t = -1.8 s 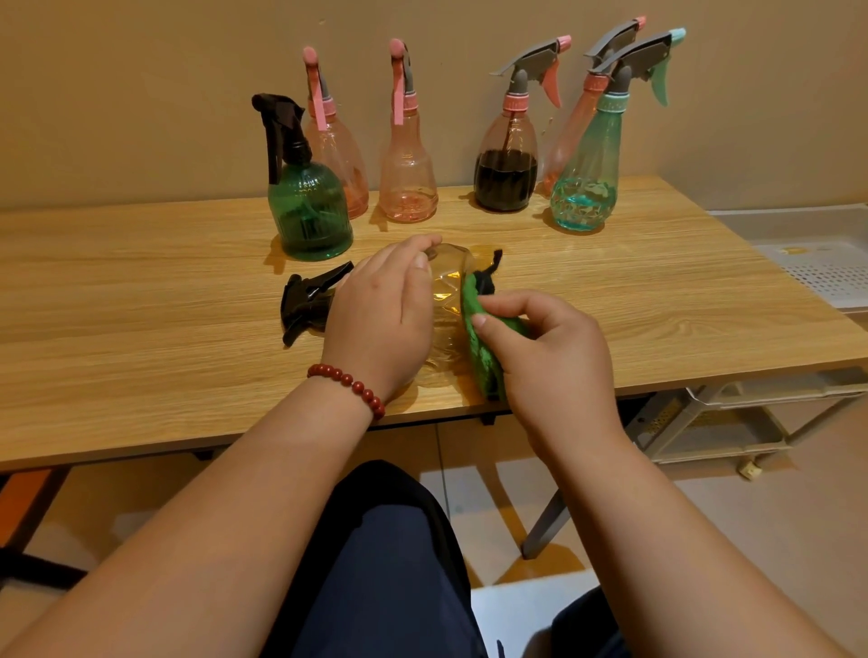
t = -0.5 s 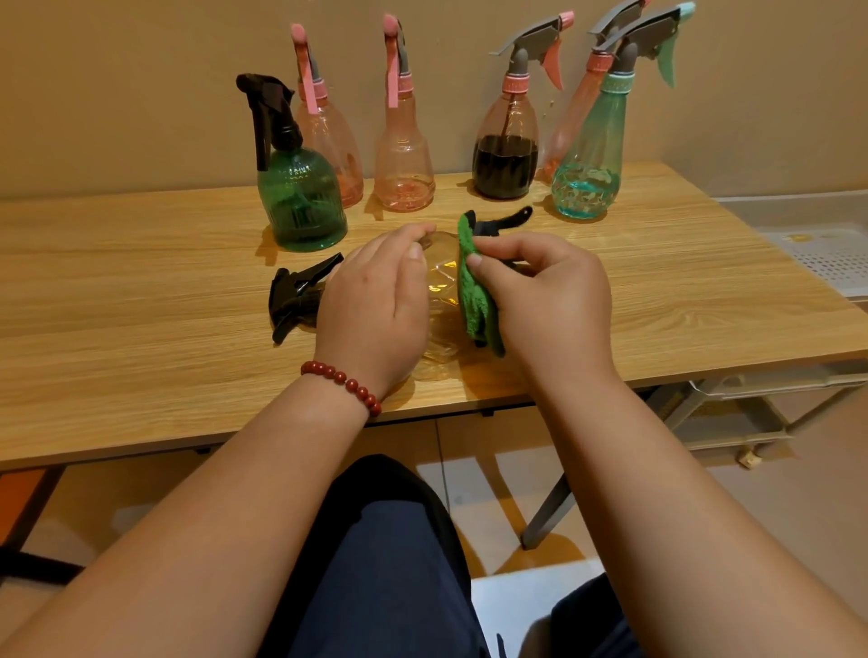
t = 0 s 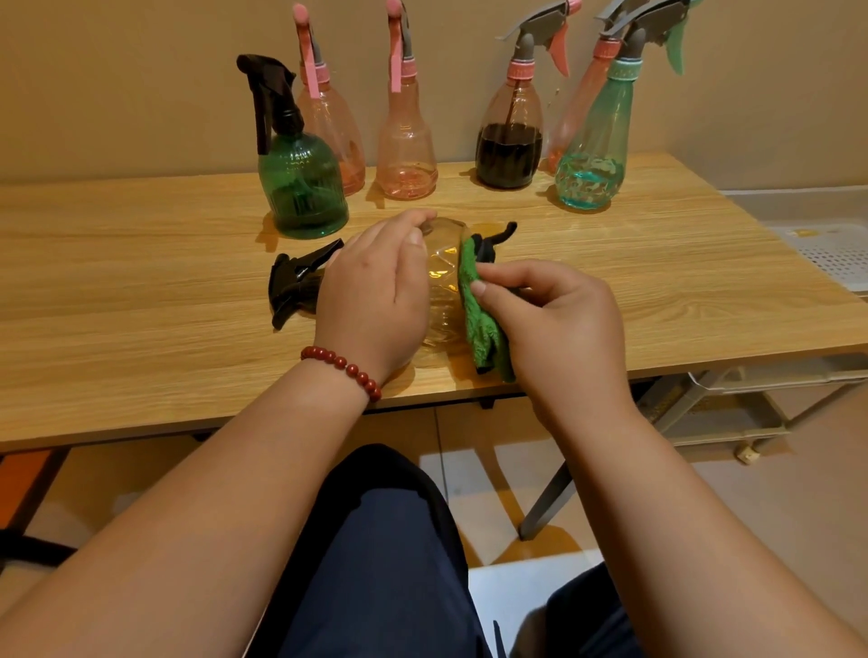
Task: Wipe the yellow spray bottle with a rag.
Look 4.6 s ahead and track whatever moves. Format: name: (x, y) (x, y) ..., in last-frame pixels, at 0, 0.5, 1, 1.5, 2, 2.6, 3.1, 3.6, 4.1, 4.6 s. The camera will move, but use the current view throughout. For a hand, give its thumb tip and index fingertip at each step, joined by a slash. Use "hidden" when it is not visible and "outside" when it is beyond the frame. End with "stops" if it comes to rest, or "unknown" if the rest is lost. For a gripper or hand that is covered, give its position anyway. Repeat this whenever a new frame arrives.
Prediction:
yellow spray bottle: (434, 279) (435, 279) (435, 277) (434, 277) (428, 274) (420, 278) (399, 274) (423, 209) (449, 176) (418, 204)
green rag with black loop: (483, 315) (482, 332) (481, 300) (482, 313) (485, 324) (529, 297) (517, 268) stops
left hand: (407, 224)/(429, 205) (405, 225)/(427, 207) (403, 226)/(424, 206) (403, 225)/(425, 204) (398, 223)/(421, 205) (393, 226)/(413, 205) (374, 243)/(364, 203) (432, 211)/(432, 223) (476, 192)/(443, 154) (423, 227)/(403, 165)
right hand: (476, 277)/(471, 260) (477, 300)/(469, 291) (475, 269)/(471, 249) (478, 282)/(472, 262) (473, 299)/(467, 280) (504, 288)/(506, 258) (399, 317)/(441, 203) (445, 300)/(491, 174) (444, 272)/(483, 175) (464, 248)/(478, 163)

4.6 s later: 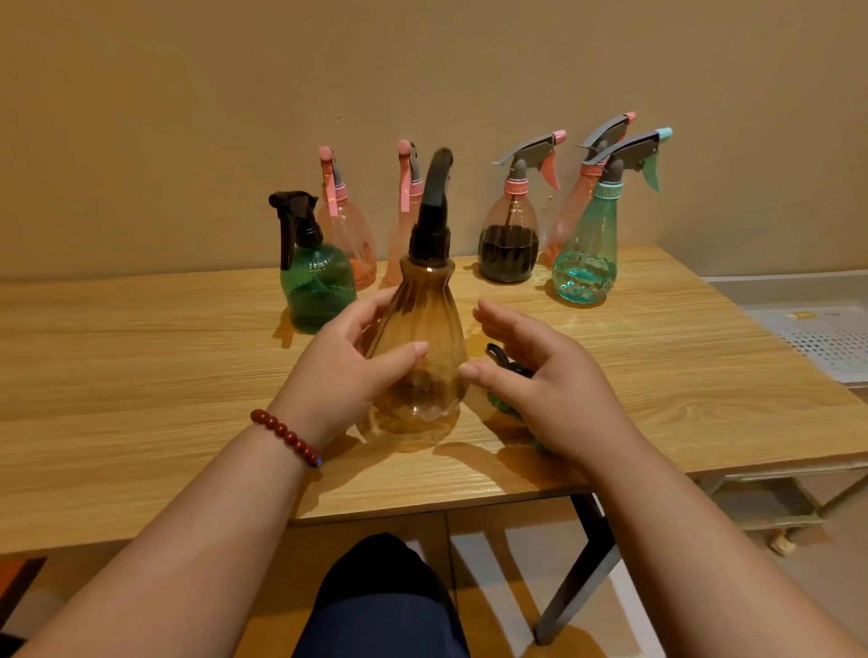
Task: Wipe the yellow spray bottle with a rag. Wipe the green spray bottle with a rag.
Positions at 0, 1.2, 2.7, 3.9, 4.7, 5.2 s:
yellow spray bottle: (420, 330) (395, 342) (501, 255) stops
green rag with black loop: (513, 387) (513, 387) (554, 335) (523, 361) (369, 370) (367, 362)
left hand: (426, 343)/(409, 286) (407, 366)/(376, 302) (512, 264)/(482, 235) (404, 309)/(399, 280) (336, 315)/(274, 270) (338, 296)/(290, 263)
right hand: (463, 373)/(476, 287) (436, 239)/(444, 216) (536, 335)/(541, 307) (509, 359)/(502, 326) (366, 363)/(366, 330) (369, 365)/(364, 334)

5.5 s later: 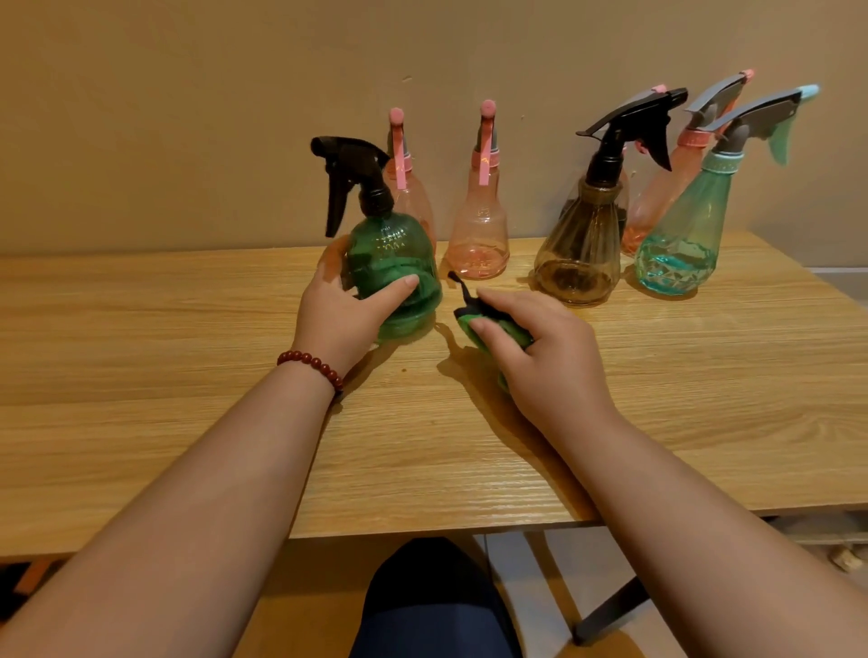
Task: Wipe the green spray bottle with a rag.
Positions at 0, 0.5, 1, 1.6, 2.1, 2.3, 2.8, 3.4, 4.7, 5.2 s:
dark green spray bottle with black trigger: (392, 261) (432, 269) (442, 267) (431, 259) (434, 250) (433, 256) (437, 261) (452, 278) (422, 258) (421, 256)
green rag with black loop: (494, 328) (467, 256) (477, 261) (469, 268) (476, 266) (476, 266) (483, 297) (496, 315) (461, 311) (465, 315)
left hand: (412, 276)/(374, 242) (439, 282)/(424, 240) (446, 277)/(435, 240) (436, 266)/(436, 242) (433, 255)/(410, 211) (451, 275)/(425, 216) (448, 271)/(433, 220) (476, 300)/(450, 219) (432, 253)/(418, 228) (433, 256)/(413, 226)
right hand: (475, 320)/(475, 286) (455, 244)/(450, 200) (488, 241)/(479, 201) (466, 255)/(466, 207) (476, 256)/(473, 201) (469, 252)/(464, 201) (480, 248)/(466, 204) (507, 246)/(485, 219) (470, 256)/(474, 210) (470, 255)/(467, 214)

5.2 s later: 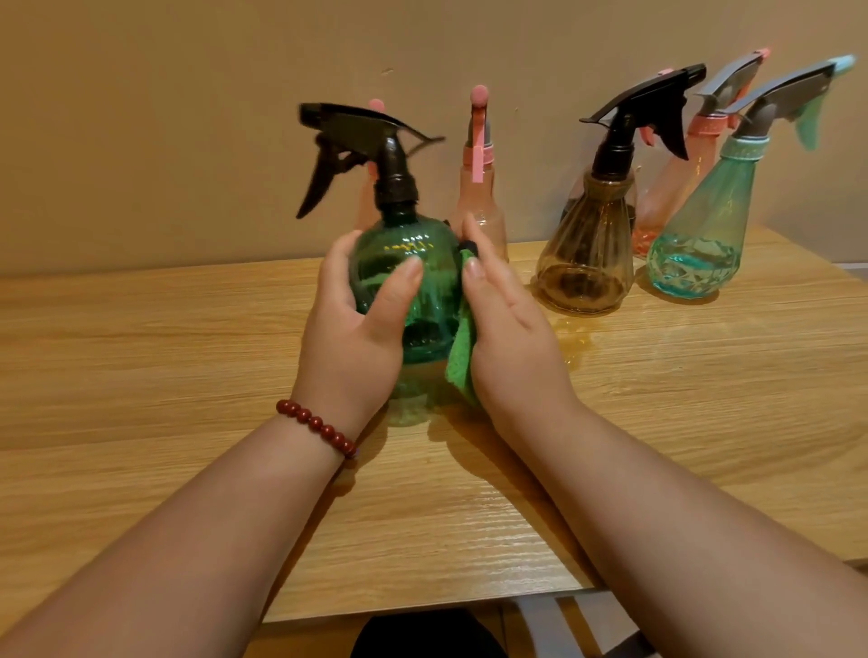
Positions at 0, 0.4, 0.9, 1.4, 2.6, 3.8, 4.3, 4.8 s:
dark green spray bottle with black trigger: (407, 265) (429, 263) (433, 285) (414, 274) (444, 259) (426, 276) (391, 248) (402, 272)
green rag with black loop: (461, 332) (491, 331) (482, 321) (468, 334) (486, 331) (483, 348) (438, 346) (453, 336)
left hand: (420, 264)/(396, 230) (421, 256)/(414, 235) (453, 291)/(428, 234) (428, 274)/(411, 230) (444, 263)/(412, 227) (452, 298)/(407, 237) (424, 265)/(378, 227) (433, 281)/(401, 240)
right hand: (465, 261)/(460, 214) (490, 257)/(457, 229) (490, 247)/(496, 184) (474, 262)/(465, 205) (503, 244)/(489, 198) (470, 269)/(437, 259) (449, 265)/(451, 203) (461, 253)/(444, 203)

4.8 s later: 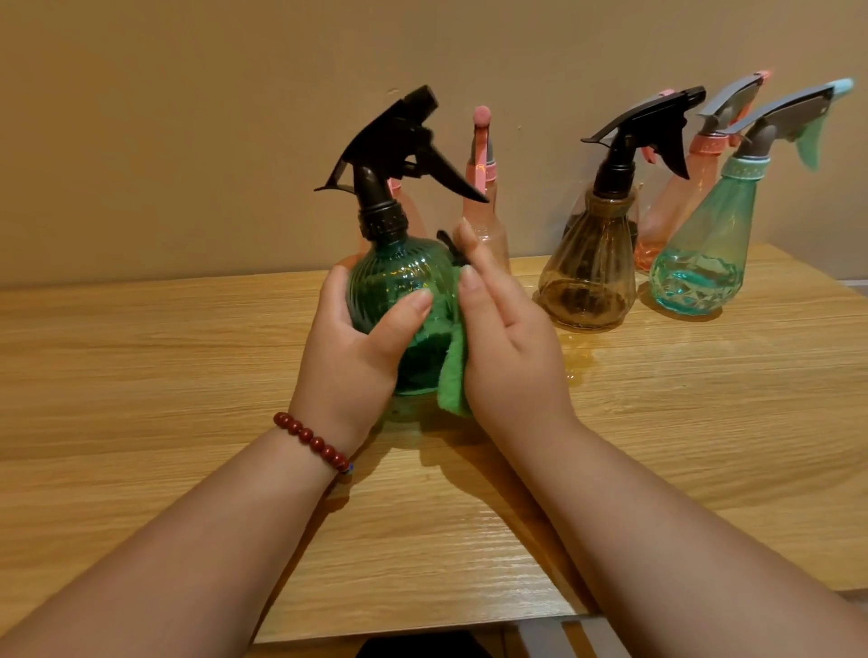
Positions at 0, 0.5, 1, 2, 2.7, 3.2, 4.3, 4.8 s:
dark green spray bottle with black trigger: (403, 289) (413, 271) (436, 313) (423, 284) (412, 283) (409, 278) (423, 384) (443, 400)
green rag with black loop: (453, 353) (458, 355) (487, 340) (463, 351) (455, 364) (473, 319) (480, 386) (472, 430)
left hand: (433, 299)/(402, 257) (416, 275)/(372, 233) (460, 323)/(435, 269) (439, 269)/(404, 248) (423, 279)/(414, 257) (389, 262)/(399, 247) (412, 345)/(432, 315) (431, 342)/(444, 309)
right hand: (461, 271)/(446, 222) (473, 267)/(462, 226) (488, 259)/(466, 218) (474, 267)/(459, 219) (459, 274)/(451, 219) (383, 343)/(441, 238) (407, 414)/(442, 314) (469, 318)/(445, 284)

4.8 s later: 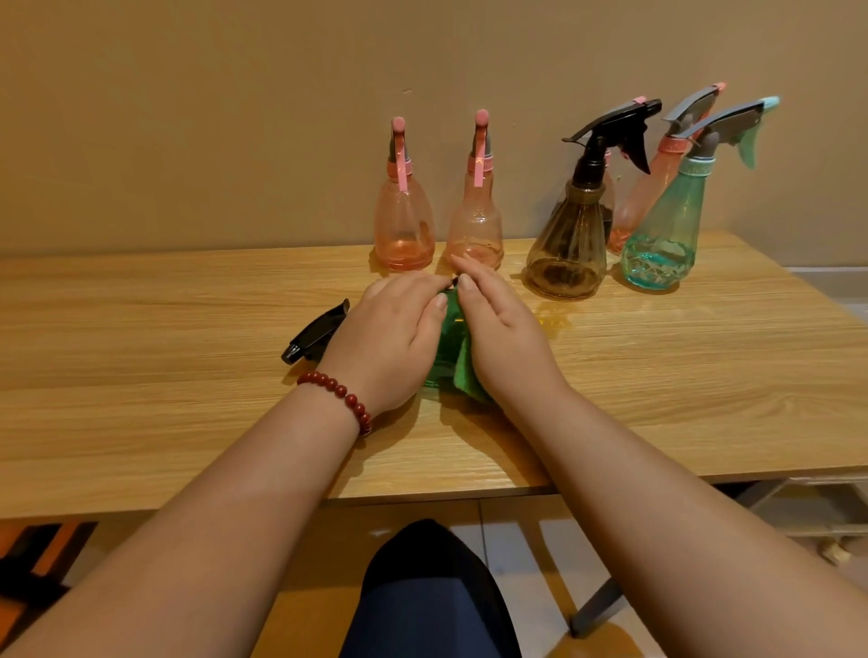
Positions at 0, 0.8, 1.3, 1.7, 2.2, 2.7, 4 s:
green rag with black loop: (467, 360) (454, 329) (473, 360) (477, 404) (466, 404) (478, 394) (485, 351)
right hand: (467, 274)/(449, 250) (468, 265)/(460, 234) (475, 313)/(494, 264) (477, 343)/(476, 339) (475, 346)/(474, 343) (481, 340)/(477, 335) (468, 298)/(469, 285)

